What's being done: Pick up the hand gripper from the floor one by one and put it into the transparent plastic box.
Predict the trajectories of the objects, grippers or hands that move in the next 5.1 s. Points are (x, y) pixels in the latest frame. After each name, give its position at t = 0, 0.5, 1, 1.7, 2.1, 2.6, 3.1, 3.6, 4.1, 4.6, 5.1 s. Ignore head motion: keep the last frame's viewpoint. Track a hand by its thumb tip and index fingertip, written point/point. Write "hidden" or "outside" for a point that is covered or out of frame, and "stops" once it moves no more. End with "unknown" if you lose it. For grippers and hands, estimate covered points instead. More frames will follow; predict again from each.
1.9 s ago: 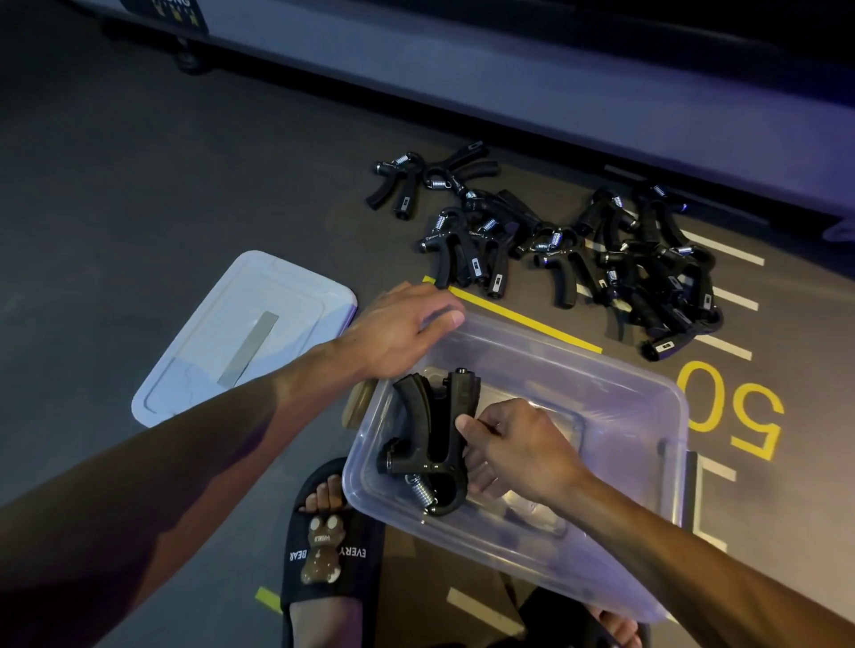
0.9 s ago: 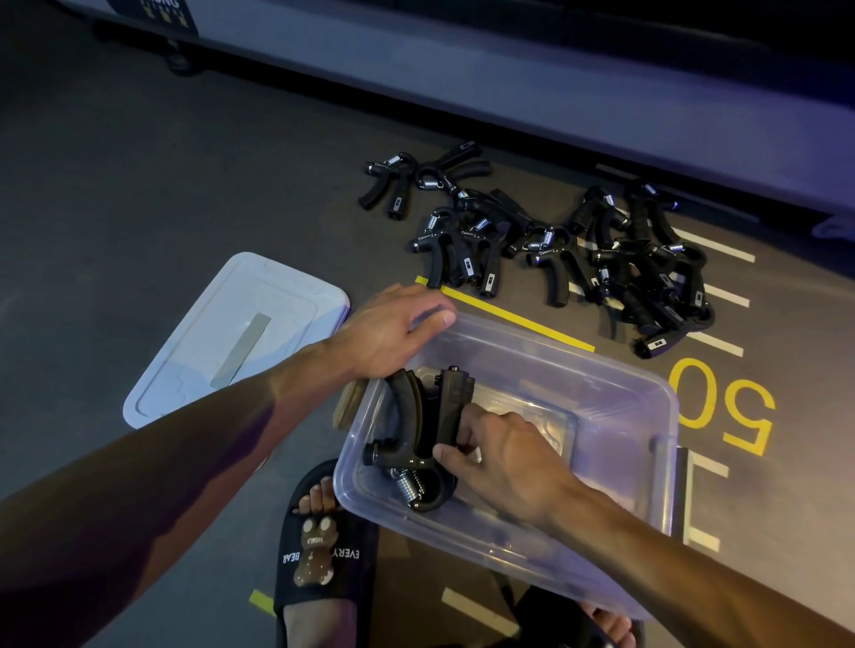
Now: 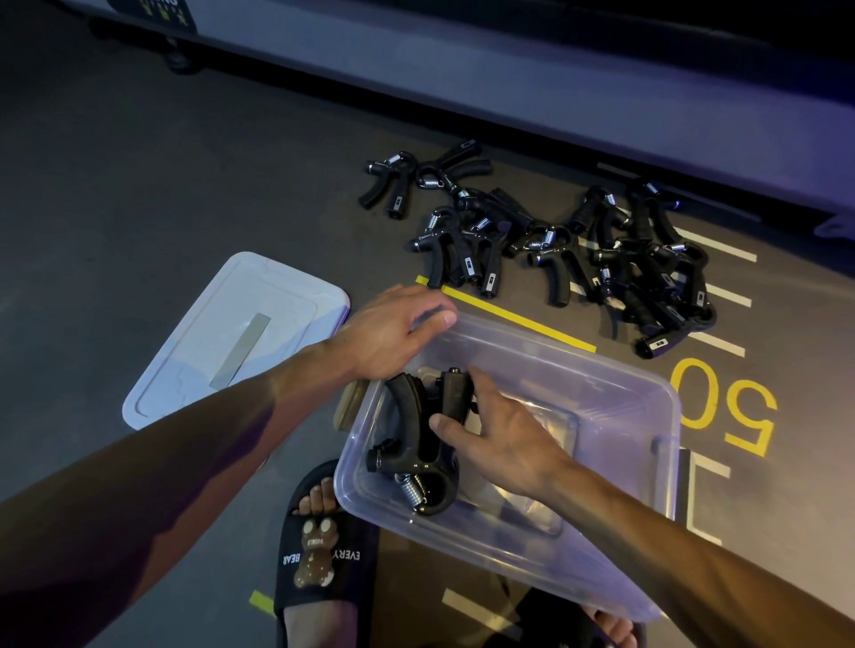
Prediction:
transparent plastic box: (513, 460) (512, 459) (512, 459) (514, 457) (513, 440) (514, 450) (511, 446) (510, 459) stops
black hand gripper: (444, 244) (444, 244) (444, 244) (444, 244) (435, 240) (430, 248) (432, 246) (480, 280) (565, 292) (526, 468) (505, 464)
left hand: (449, 312)/(451, 318) (450, 313)/(451, 319) (449, 313)/(450, 318) (461, 301)/(457, 325) (461, 300)/(455, 323) (461, 302)/(449, 326) (460, 302)/(449, 326) (463, 304)/(435, 328) (462, 305)/(442, 328) (461, 307)/(456, 325) (460, 307)/(455, 325)
right hand: (431, 413)/(463, 360) (443, 404)/(468, 346) (436, 419)/(467, 344) (511, 286)/(497, 279) (454, 284)/(444, 258) (442, 299)/(432, 271) (446, 262)/(432, 248) (490, 285)/(476, 269) (609, 272)/(612, 270) (523, 414)/(543, 404) (516, 424)/(524, 406)

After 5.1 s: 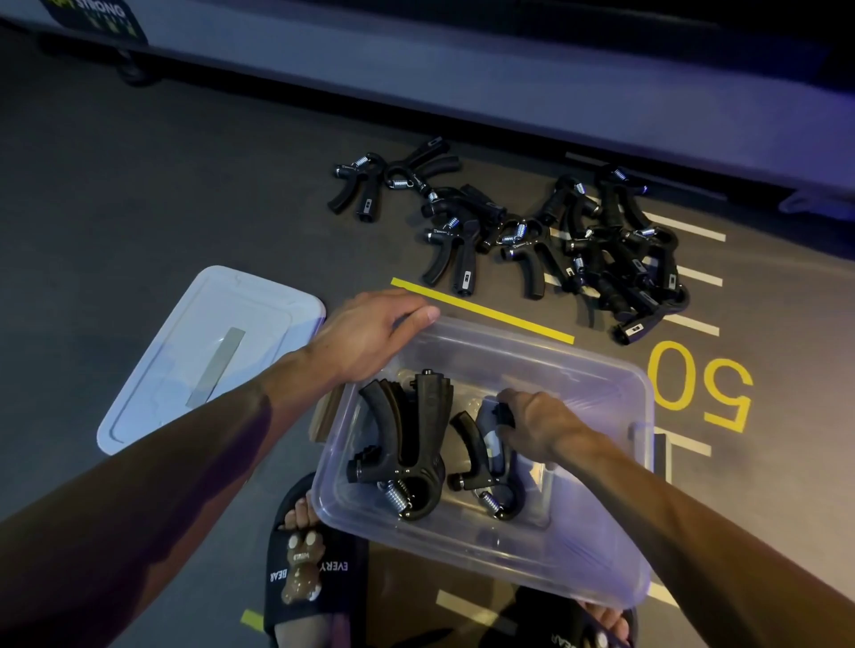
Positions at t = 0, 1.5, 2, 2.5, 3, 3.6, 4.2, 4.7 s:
transparent plastic box: (489, 454) (489, 454) (487, 454) (488, 453) (491, 452) (491, 433) (490, 456) (486, 452)
black hand gripper: (454, 251) (454, 251) (454, 251) (454, 251) (454, 251) (453, 252) (510, 244) (504, 436)
right hand: (497, 420)/(505, 401) (486, 495)/(488, 470) (481, 489)/(481, 472) (504, 473)/(482, 463) (489, 261)/(480, 269) (460, 291)/(454, 276) (538, 222)/(544, 221) (516, 373)/(543, 381)

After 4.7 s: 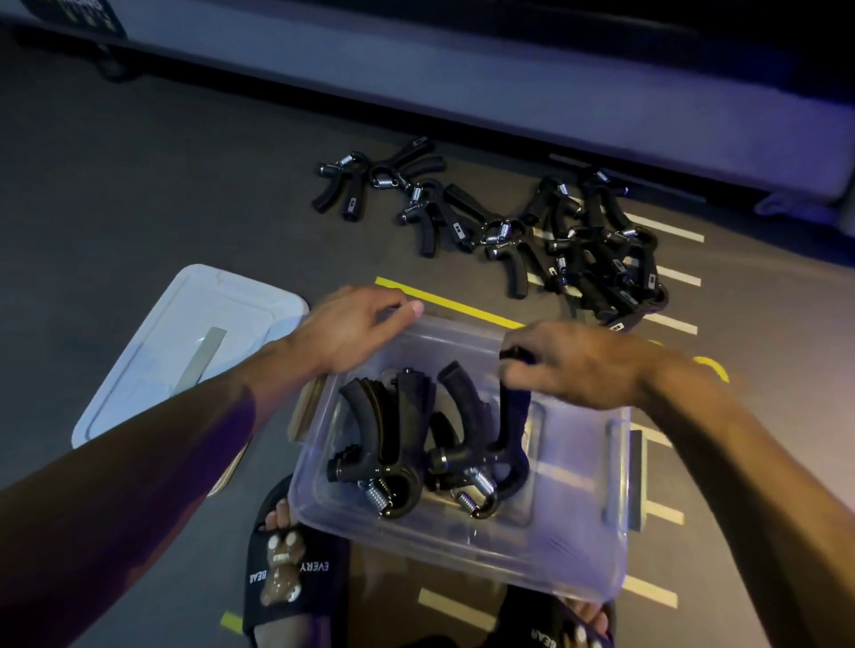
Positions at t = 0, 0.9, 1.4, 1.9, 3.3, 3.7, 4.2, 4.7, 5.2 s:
transparent plastic box: (465, 450) (465, 449) (465, 448) (465, 447) (464, 447) (466, 413) (464, 400) (462, 408) (462, 408)
black hand gripper: (481, 434) (461, 457) (462, 457) (461, 457) (466, 419) stops
black hand gripper: (592, 277) (592, 277) (592, 277) (592, 277) hidden (586, 279) (589, 269) (544, 267) (498, 253)
left hand: (419, 299)/(415, 327) (417, 302)/(401, 327) (417, 299)/(405, 328) (418, 298)/(414, 327) (451, 324)/(443, 329) (449, 303)/(432, 307) (441, 296)/(436, 299) (481, 262)/(480, 216) (450, 251)/(452, 255)
right hand: (494, 371)/(520, 379) (469, 428)/(487, 396) (473, 419)/(501, 402) (476, 434)/(490, 426) (531, 262)/(525, 273) (573, 303)/(570, 295) (605, 265)/(604, 261) (562, 210)/(564, 225) (551, 222)/(551, 217)

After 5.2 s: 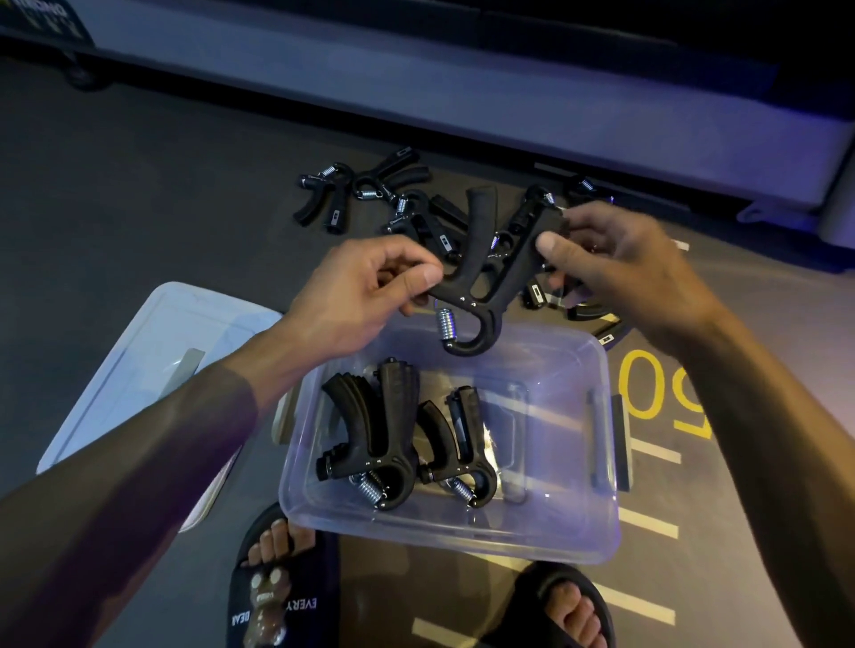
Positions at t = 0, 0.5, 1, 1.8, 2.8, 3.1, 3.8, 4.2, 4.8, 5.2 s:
black hand gripper: (488, 274) (483, 432) (462, 448) stops
black hand gripper: (608, 321) (608, 321) (608, 321) (608, 321) (608, 321) (608, 321) (616, 313) (633, 318) (589, 247) (502, 396)
left hand: (438, 272)/(439, 276) (421, 299)/(428, 293) (427, 311)/(432, 300) stops
right hand: (541, 242)/(541, 235) (491, 377)/(500, 389) (474, 405)/(476, 416) (465, 418)/(487, 421) (460, 427)/(486, 416) (515, 310)/(516, 338) (584, 351)/(594, 341) (635, 303)/(644, 302) (642, 185)/(622, 178) (495, 346)/(516, 332)

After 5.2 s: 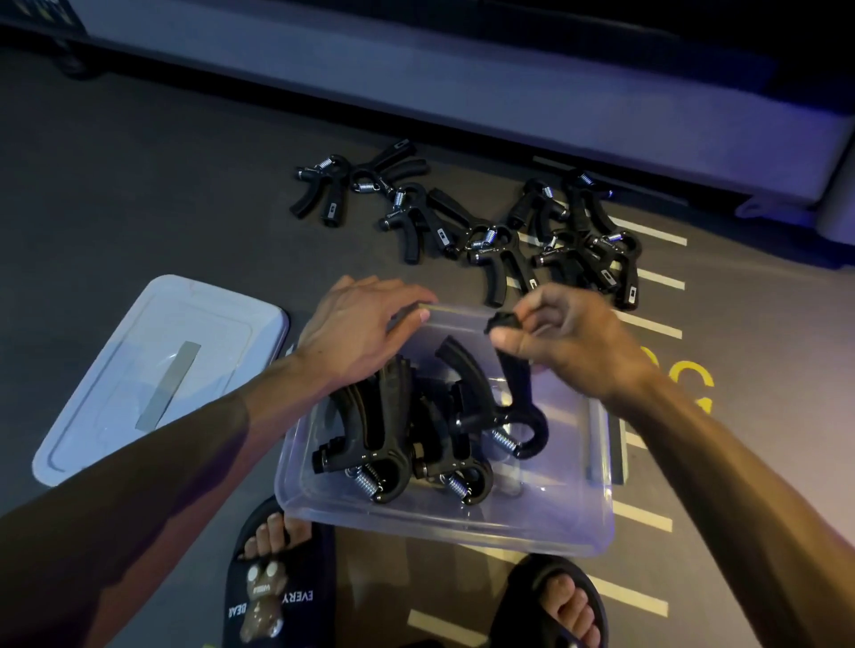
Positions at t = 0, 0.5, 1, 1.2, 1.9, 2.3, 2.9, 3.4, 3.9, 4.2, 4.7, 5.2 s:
black hand gripper: (497, 390) (459, 444) stops
black hand gripper: (498, 262) (498, 262) (498, 262) (498, 262) (498, 262) (498, 262) (498, 262) (498, 262) (498, 262) (498, 257) (495, 222) (500, 347)
left hand: (423, 306)/(431, 298) (423, 306)/(432, 296) (422, 307)/(430, 296) (423, 307)/(431, 296) (423, 306)/(431, 297) (424, 306)/(430, 296) (423, 306)/(431, 296) (423, 306)/(431, 297) (421, 306)/(430, 297) (423, 305)/(431, 297) (421, 294)/(417, 262) (499, 357)/(478, 346)
right hand: (491, 340)/(513, 327) (465, 385)/(477, 388) (470, 385)/(478, 389) (467, 392)/(480, 395) (458, 435)/(478, 447) (452, 431)/(483, 448) (442, 421)/(459, 411) (450, 343)/(467, 349) (497, 289)/(484, 286) (485, 292)/(489, 285) (546, 189)/(539, 197) (516, 260)/(512, 276)

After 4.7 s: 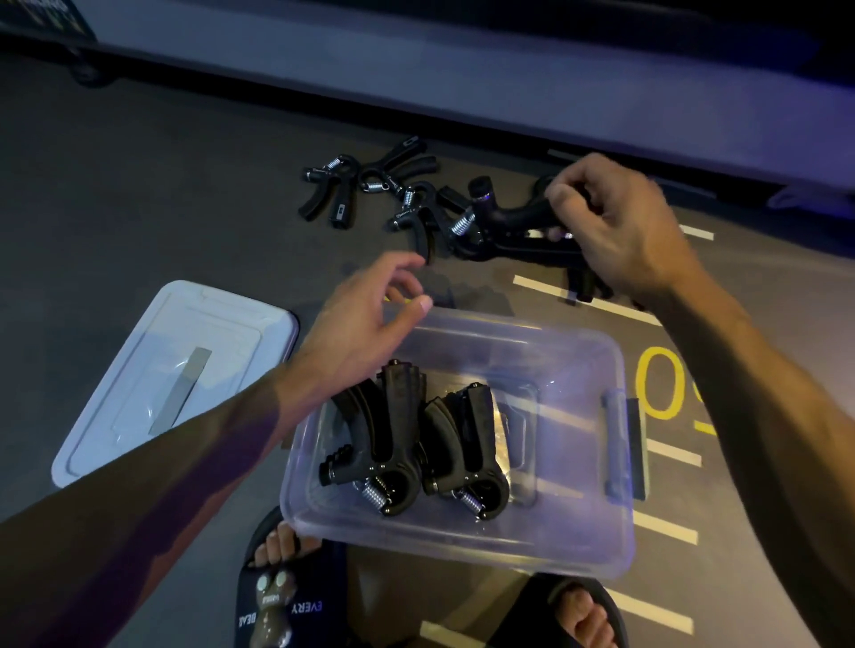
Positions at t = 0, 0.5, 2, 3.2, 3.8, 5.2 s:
black hand gripper: (505, 224) (515, 366) (471, 461) (462, 454) (463, 455) (457, 433)
left hand: (428, 301)/(425, 267) (509, 371)/(487, 357) (429, 323)/(435, 306) (430, 323)/(435, 305) (431, 324)/(436, 306) (427, 303)/(427, 307)
right hand: (559, 188)/(552, 197) (527, 267)/(523, 284) (478, 426)/(467, 420) (469, 446)/(495, 448) (471, 448)/(504, 478) (445, 258)/(431, 249)

